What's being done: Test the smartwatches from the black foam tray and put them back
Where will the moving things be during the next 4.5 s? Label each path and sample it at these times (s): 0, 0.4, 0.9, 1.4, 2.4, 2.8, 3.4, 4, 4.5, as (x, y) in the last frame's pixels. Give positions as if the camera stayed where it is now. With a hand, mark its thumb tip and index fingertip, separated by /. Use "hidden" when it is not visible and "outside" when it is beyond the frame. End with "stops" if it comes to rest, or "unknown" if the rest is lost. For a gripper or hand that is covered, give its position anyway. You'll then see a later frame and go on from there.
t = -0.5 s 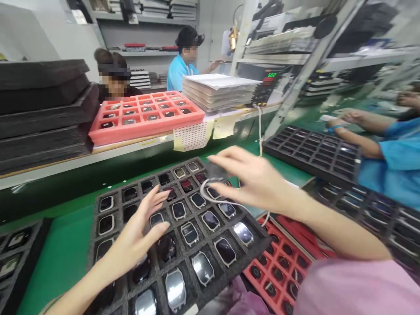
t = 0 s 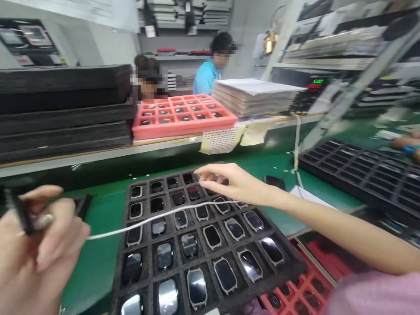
black watch charger with white cable: (178, 192) (135, 200) (141, 201) (143, 200) (140, 208) (140, 209) (141, 209) (143, 203) (151, 194)
silver smartwatch: (136, 191) (136, 191) (136, 187) (144, 185) (138, 204) (138, 205) (138, 205) (131, 187) (131, 187)
black smartwatch: (156, 186) (156, 186) (156, 186) (156, 186) (156, 186) (156, 186) (156, 186) (156, 182) (160, 178)
right hand: (203, 185)/(194, 177) (139, 188)/(135, 186) (135, 191)/(138, 189) (144, 192)/(139, 185) (143, 212)/(129, 199) (142, 217)/(131, 200) (143, 211)/(132, 198) (150, 187)/(147, 182) (152, 187)/(151, 178)

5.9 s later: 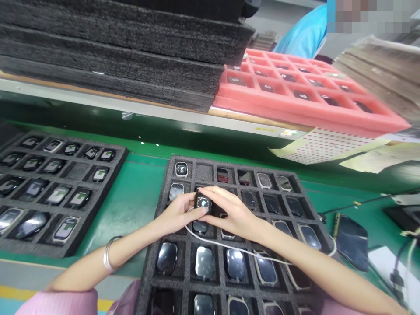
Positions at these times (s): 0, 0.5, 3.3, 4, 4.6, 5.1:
black watch charger with white cable: (201, 207) (202, 207) hidden (223, 211) stops
black smartwatch: (203, 202) (205, 204) (206, 175) stops
dark red smartwatch: (222, 175) (222, 175) (224, 215) (226, 208) stops
right hand: (203, 216)/(197, 191) (205, 213)/(198, 194) (220, 225)/(220, 203) (222, 221)/(221, 200) (222, 222)/(222, 199) (225, 218)/(223, 199)

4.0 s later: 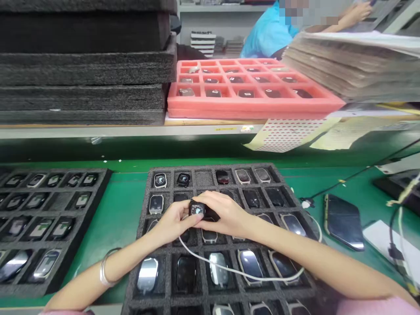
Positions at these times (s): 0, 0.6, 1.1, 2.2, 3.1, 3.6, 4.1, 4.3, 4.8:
black watch charger with white cable: (196, 214) (195, 213) (196, 213) hidden (221, 214) (222, 216) (221, 215) (221, 214) (222, 209)
dark red smartwatch: (198, 210) (197, 209) (198, 208) hidden (205, 181) stops
dark red smartwatch: (223, 177) (223, 177) (223, 177) hidden (220, 209) (222, 212) (221, 212) (221, 211) (226, 180)
left hand: (206, 215)/(207, 212) (205, 216)/(207, 212) (205, 215)/(207, 208) (282, 231)/(294, 213) (239, 215)/(228, 216) (236, 218)/(230, 217) (234, 216)/(230, 215) (234, 216)/(230, 212) (238, 225)/(231, 214)
right hand: (195, 224)/(192, 202) (196, 225)/(193, 202) (198, 219)/(194, 201) (230, 209)/(218, 203) (220, 224)/(217, 200) (221, 227)/(218, 202) (222, 224)/(217, 201) (225, 223)/(218, 200) (239, 182)/(231, 170)

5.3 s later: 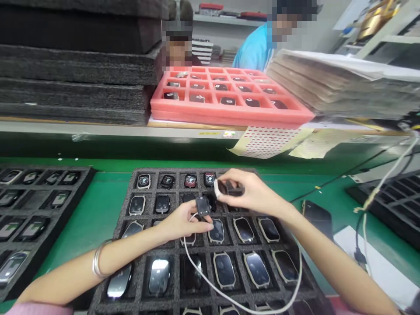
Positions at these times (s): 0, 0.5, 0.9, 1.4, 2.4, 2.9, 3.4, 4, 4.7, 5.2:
black watch charger with white cable: (203, 207) (199, 217) (200, 220) (199, 221) (220, 224) (219, 226) (218, 236) (220, 230) (217, 223) (217, 228)
silver smartwatch: (224, 188) (202, 214) (202, 217) (202, 217) (225, 180) (227, 184) stops
silver smartwatch: (244, 180) (244, 180) (244, 180) (244, 180) (245, 185) (245, 188) (218, 230) (222, 224) (220, 218) (219, 223)
left hand: (215, 227)/(211, 213) (211, 219)/(204, 220) (211, 223)/(206, 223) (208, 225)/(201, 225) (237, 239)/(230, 226) (229, 236)/(221, 237) (235, 251)/(218, 244) (234, 237)/(225, 232) (231, 229)/(229, 222) (232, 229)/(226, 233)
right hand: (218, 194)/(216, 184) (201, 223)/(198, 206) (202, 232)/(199, 211) (199, 232)/(198, 213) (229, 186)/(226, 175) (245, 195)/(247, 188) (219, 242)/(217, 219) (224, 235)/(216, 216) (223, 229)/(218, 209) (219, 232)/(215, 214)

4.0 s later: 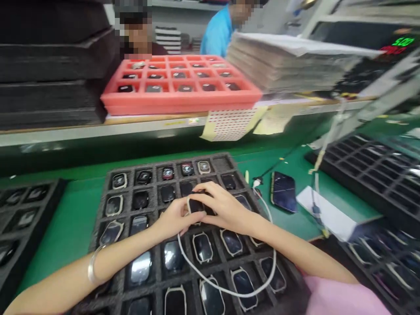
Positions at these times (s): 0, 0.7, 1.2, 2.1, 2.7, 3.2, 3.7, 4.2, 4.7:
silver smartwatch: (196, 205) (195, 200) (193, 204) (196, 208) (197, 206) (222, 164) stops
black smartwatch: (228, 181) (228, 181) (228, 181) (228, 181) (228, 181) (228, 181) (229, 185) (198, 211) (199, 211)
left hand: (206, 213)/(200, 211) (202, 207)/(202, 202) (202, 206)/(200, 211) (202, 212)/(201, 212) (202, 212)/(201, 210) (207, 219)/(203, 212) (207, 225)/(201, 215) (207, 223)/(204, 215) (210, 219)/(205, 217)
right hand: (198, 214)/(189, 199) (197, 209)/(190, 192) (193, 213)/(188, 197) (193, 217)/(190, 200) (195, 217)/(191, 200) (226, 169)/(223, 160) (231, 197)/(228, 183) (199, 224)/(196, 202) (193, 228)/(193, 205)

